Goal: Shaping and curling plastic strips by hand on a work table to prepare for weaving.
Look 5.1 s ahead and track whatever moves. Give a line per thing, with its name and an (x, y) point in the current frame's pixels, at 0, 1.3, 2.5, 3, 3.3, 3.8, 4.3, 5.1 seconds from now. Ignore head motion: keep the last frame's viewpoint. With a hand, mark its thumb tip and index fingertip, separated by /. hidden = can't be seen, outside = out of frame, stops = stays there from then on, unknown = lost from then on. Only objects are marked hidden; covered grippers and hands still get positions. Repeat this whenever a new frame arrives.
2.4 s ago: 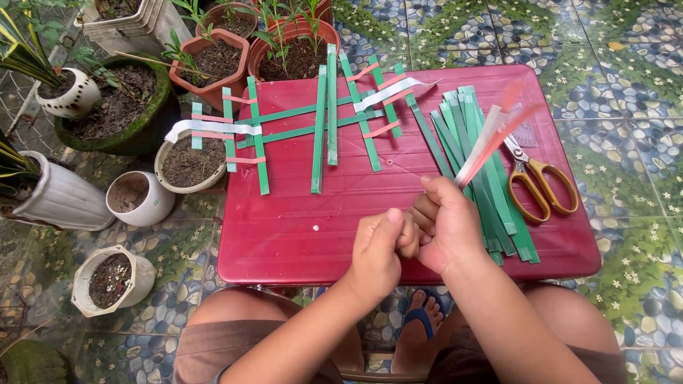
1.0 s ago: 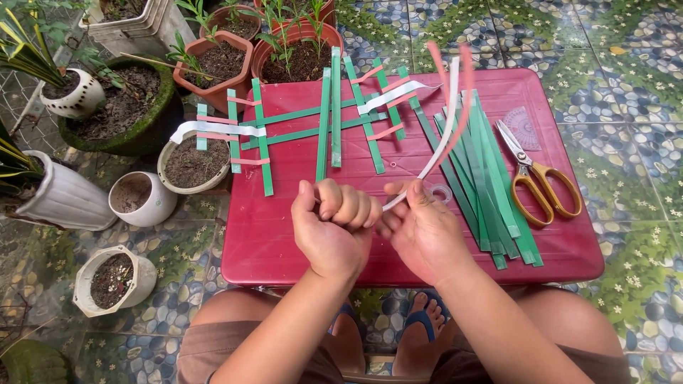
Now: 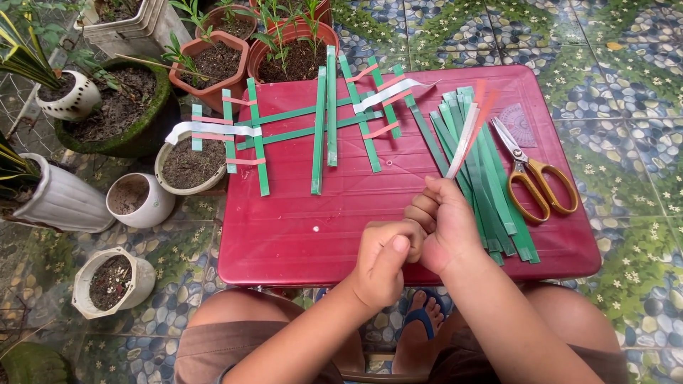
left hand: (405, 235)/(405, 266) (414, 214)/(431, 234) (419, 227)/(420, 257) (417, 229)/(419, 258) (410, 222)/(411, 251) (418, 223)/(409, 250) (414, 223)/(405, 248) (351, 196)/(350, 217)
right hand: (427, 179)/(441, 205) (434, 177)/(447, 200) (433, 176)/(446, 199) (434, 175)/(446, 200) (436, 170)/(449, 200) (434, 172)/(447, 204) (428, 174)/(440, 207) (439, 165)/(450, 198)

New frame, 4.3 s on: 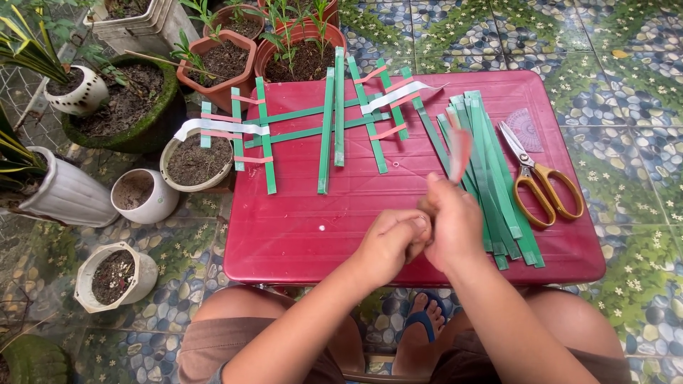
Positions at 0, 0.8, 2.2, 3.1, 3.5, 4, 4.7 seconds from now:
bunch of pink and white plastic strips: (455, 179) (471, 169) (454, 183) (463, 181) (448, 190) (458, 181) (457, 184)
left hand: (423, 223)/(414, 248) (361, 194)/(360, 216) (386, 193)/(379, 212) (403, 207)/(396, 226) (408, 215)/(401, 236) (389, 196)/(381, 215) (390, 201)/(381, 218)
right hand: (437, 175)/(449, 207) (449, 166)/(459, 198) (421, 171)/(436, 205) (425, 176)/(441, 210) (429, 174)/(445, 208) (424, 175)/(442, 208) (422, 180)/(438, 210)

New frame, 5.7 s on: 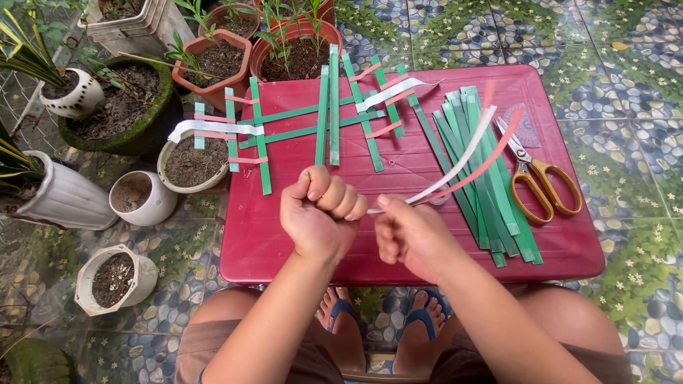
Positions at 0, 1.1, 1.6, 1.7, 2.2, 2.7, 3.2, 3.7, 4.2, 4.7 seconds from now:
bunch of pink and white plastic strips: (427, 194) (463, 190) (458, 181) (453, 183) (455, 185) (435, 191) (424, 195) (415, 197) (401, 185) (403, 187)
left hand: (307, 182)/(313, 200) (352, 202)/(353, 223) (391, 210)/(383, 229) (395, 211)/(386, 229) (411, 219)/(401, 236) (414, 227)/(407, 243) (406, 220)/(403, 235) (304, 173)/(309, 195) (310, 177)/(315, 199) (360, 183)/(350, 201)
right hand: (383, 198)/(382, 213) (438, 171)/(441, 203) (427, 176)/(444, 208) (424, 177)/(440, 209) (427, 174)/(443, 207) (413, 182)/(424, 210) (408, 204)/(411, 201) (417, 189)/(388, 174) (391, 192)/(383, 194) (396, 182)/(396, 207)

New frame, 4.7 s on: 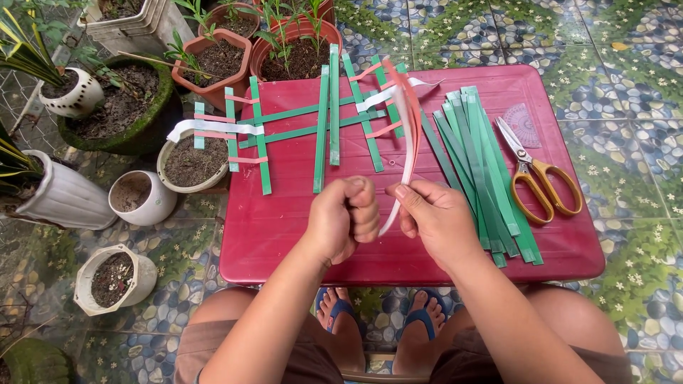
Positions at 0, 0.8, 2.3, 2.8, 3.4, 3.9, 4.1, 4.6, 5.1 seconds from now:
bunch of pink and white plastic strips: (403, 188) (398, 186) (410, 197) (402, 186) (414, 200) (418, 200) (410, 203) (414, 200) (405, 212)
left hand: (360, 183)/(351, 202) (392, 212)/(388, 225) (345, 183)/(340, 200) (395, 213)/(385, 225) (380, 199)/(373, 219) (364, 201)/(361, 220) (378, 201)/(371, 221) (353, 195)/(354, 217) (378, 202)/(376, 220)
right hand: (397, 183)/(397, 208) (399, 192)/(400, 216) (423, 178)/(409, 183) (399, 191)/(394, 208) (426, 177)/(413, 181) (435, 174)/(419, 177) (420, 178)/(408, 182) (434, 173)/(421, 178) (402, 189)/(400, 206)

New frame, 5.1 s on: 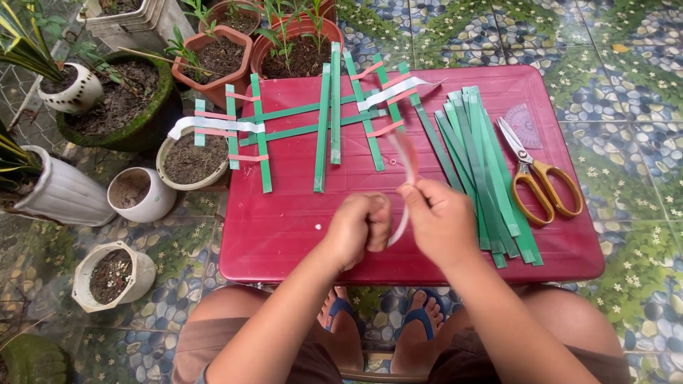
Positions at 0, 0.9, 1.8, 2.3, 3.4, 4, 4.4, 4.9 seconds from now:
bunch of pink and white plastic strips: (407, 211) (413, 185) (410, 188) (383, 180) (431, 191) (424, 193) (427, 190) (422, 188)
left hand: (380, 201)/(377, 219) (344, 169)/(339, 144) (319, 156)/(325, 148) (302, 148)/(312, 145) (329, 151)/(341, 145) (284, 160)/(325, 155) (297, 164)/(329, 152) (288, 157)/(317, 165)
right hand: (404, 188)/(401, 204) (432, 173)/(424, 174) (427, 175)/(417, 180) (395, 201)/(405, 159) (455, 185)/(431, 186) (435, 184)/(412, 184) (434, 183)/(410, 181) (425, 185)/(405, 181)

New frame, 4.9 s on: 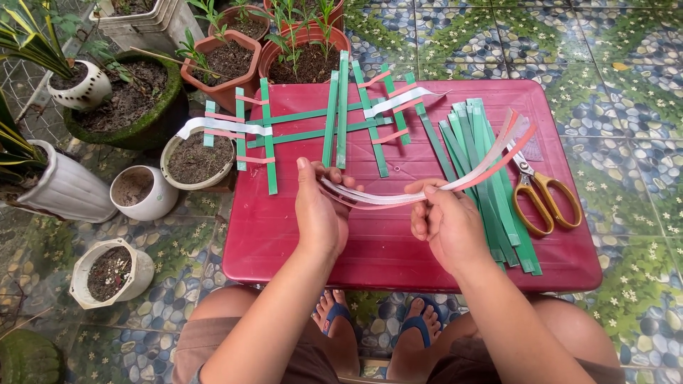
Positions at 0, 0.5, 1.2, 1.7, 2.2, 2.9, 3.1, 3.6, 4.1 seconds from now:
left hand: (296, 160)/(323, 170) (315, 158)/(327, 152) (353, 170)/(327, 139) (354, 168)/(325, 139) (343, 165)/(333, 145) (327, 163)/(315, 140) (333, 162)/(305, 133) (344, 165)/(321, 135) (338, 164)/(317, 138)
right hand: (428, 192)/(409, 187) (431, 189)/(413, 186) (437, 185)/(419, 184) (439, 184)/(421, 182) (439, 181)/(423, 178) (432, 184)/(417, 180) (432, 184)/(417, 179) (434, 183)/(422, 177) (425, 189)/(420, 175)

